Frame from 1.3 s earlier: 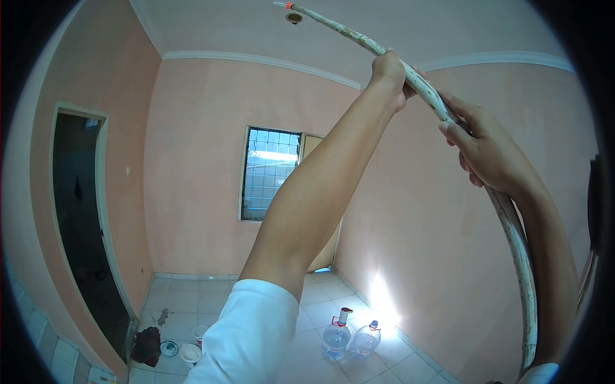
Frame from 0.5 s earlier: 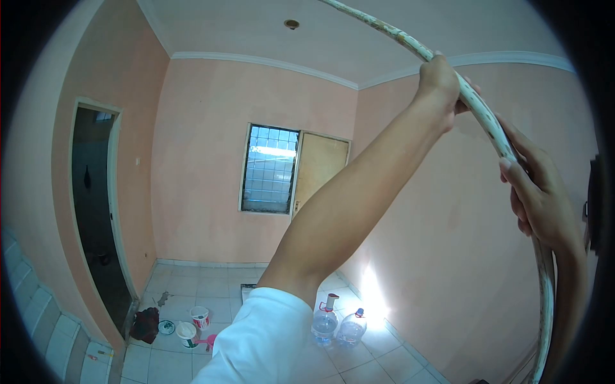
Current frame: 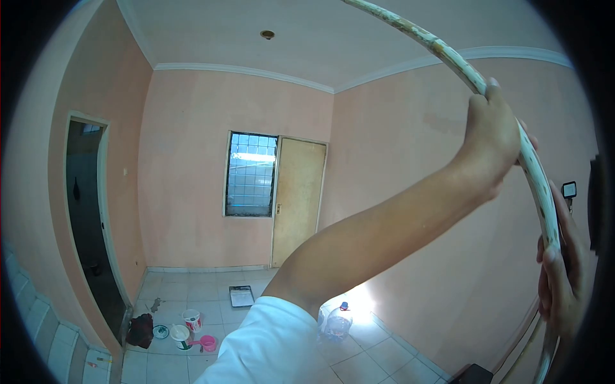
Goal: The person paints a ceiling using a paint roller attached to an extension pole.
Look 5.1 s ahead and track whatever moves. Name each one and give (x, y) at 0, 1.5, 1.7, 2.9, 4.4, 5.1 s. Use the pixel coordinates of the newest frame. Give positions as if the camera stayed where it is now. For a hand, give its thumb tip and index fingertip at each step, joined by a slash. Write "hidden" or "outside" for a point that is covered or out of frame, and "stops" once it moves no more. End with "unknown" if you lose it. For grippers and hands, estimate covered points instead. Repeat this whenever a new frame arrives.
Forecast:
paint roller on long paint-stained pole: (527, 154) (315, 108) (312, 113) (510, 161) (328, 122) (294, 133)
left hand: (485, 78)/(511, 112) (310, 89)/(320, 95) (306, 95)/(315, 100) (475, 100)/(496, 129) (319, 104)/(329, 111) (291, 117)/(298, 122)
right hand: (552, 240)/(553, 194) (323, 140)/(326, 121) (318, 143)/(321, 125) (532, 235)/(536, 196) (343, 160)/(344, 137) (303, 161)/(306, 145)

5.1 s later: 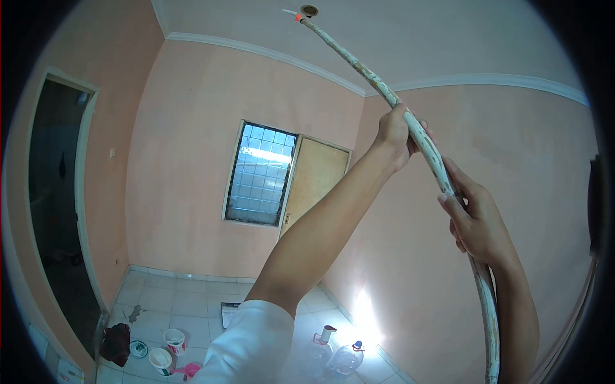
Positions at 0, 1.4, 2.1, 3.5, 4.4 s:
paint roller on long paint-stained pole: (419, 134) (405, 123) (428, 146) (412, 133) (407, 123)
left hand: (402, 103)/(416, 116) (387, 90)/(402, 104) (407, 104)/(424, 120) (393, 97)/(407, 110) (390, 92)/(404, 105)
right hand: (451, 204)/(447, 168) (425, 182)/(425, 151) (445, 209)/(446, 174) (431, 192)/(432, 161) (427, 185)/(428, 152)

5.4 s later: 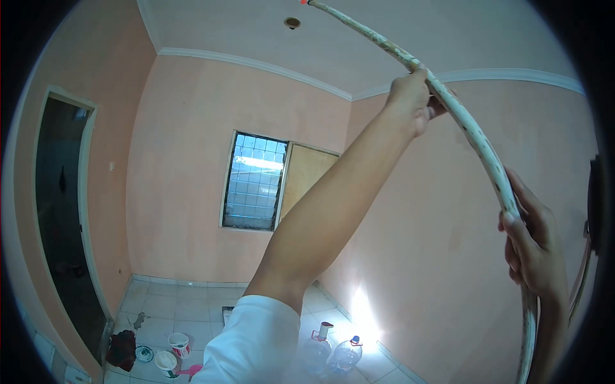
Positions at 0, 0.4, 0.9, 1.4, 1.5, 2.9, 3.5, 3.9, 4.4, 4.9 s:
paint roller on long paint-stained pole: (457, 109) (376, 130) (380, 124) hidden hidden hidden (561, 205) (442, 153) (447, 155) (553, 194)
left hand: (420, 65)/(432, 78) (346, 83)/(357, 91) (345, 76)/(356, 84) unknown
right hand: (509, 224)/(506, 179) (398, 196)/(400, 167) (402, 191)/(403, 159) unknown

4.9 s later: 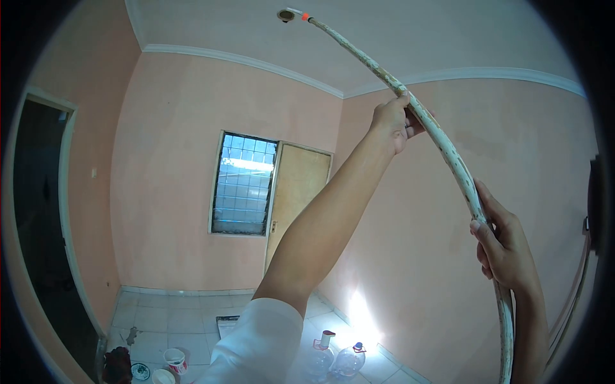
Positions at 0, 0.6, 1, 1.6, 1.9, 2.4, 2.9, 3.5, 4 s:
paint roller on long paint-stained pole: (441, 140) (435, 131) (440, 125) (489, 120) (537, 138) (465, 139) (407, 138) (393, 143) (402, 135)
left hand: (403, 90)/(414, 101) (400, 84)/(410, 95) (406, 84)/(416, 94) (460, 79)/(468, 93) (508, 87)/(516, 103) (441, 101)/(450, 112) (384, 105)/(389, 113) (373, 107)/(379, 116) (384, 104)/(391, 111)
right hand: (476, 226)/(474, 185) (469, 212)/(468, 174) (476, 209)/(478, 174) (527, 187)/(529, 170) (565, 229)/(563, 199) (493, 207)/(497, 184) (421, 182)/(422, 161) (411, 200)/(415, 175) (426, 188)/(430, 167)

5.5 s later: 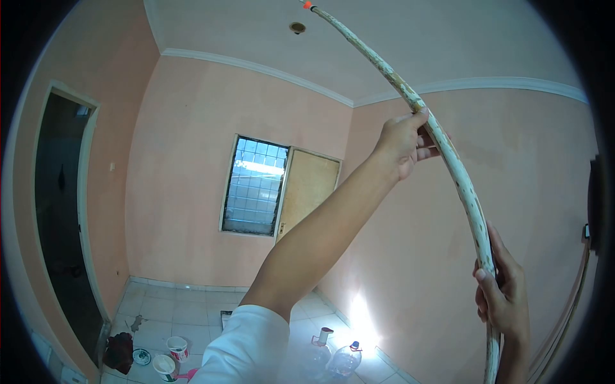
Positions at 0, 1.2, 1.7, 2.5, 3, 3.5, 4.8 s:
paint roller on long paint-stained pole: (455, 166) (311, 178) (356, 163) hidden hidden (476, 243) (355, 182)
left hand: (424, 107)/(435, 122) (294, 118)/(305, 126) (322, 91)/(333, 98) unknown
right hand: (481, 276)/(489, 226) (314, 265)/(327, 226) (361, 281)/(379, 228) unknown

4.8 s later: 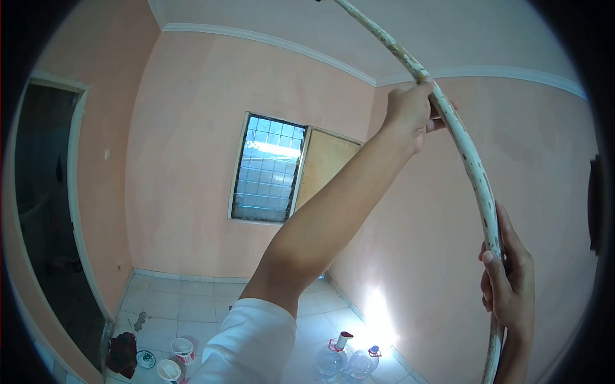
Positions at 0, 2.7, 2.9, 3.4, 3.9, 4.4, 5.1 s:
paint roller on long paint-stained pole: (464, 143) (371, 294) (395, 240) (410, 165) (410, 158) (410, 151) (415, 148)
left hand: (425, 78)/(436, 91) (378, 323)/(384, 326) (399, 260)/(401, 265) (401, 172)/(405, 179) (397, 156)/(404, 163) (397, 151)/(402, 156) (403, 149)/(409, 155)
right hand: (486, 255)/(494, 205) outside outside/(407, 367) (412, 296)/(416, 275) (411, 271)/(416, 250) (410, 261)/(416, 240) (420, 263)/(427, 239)

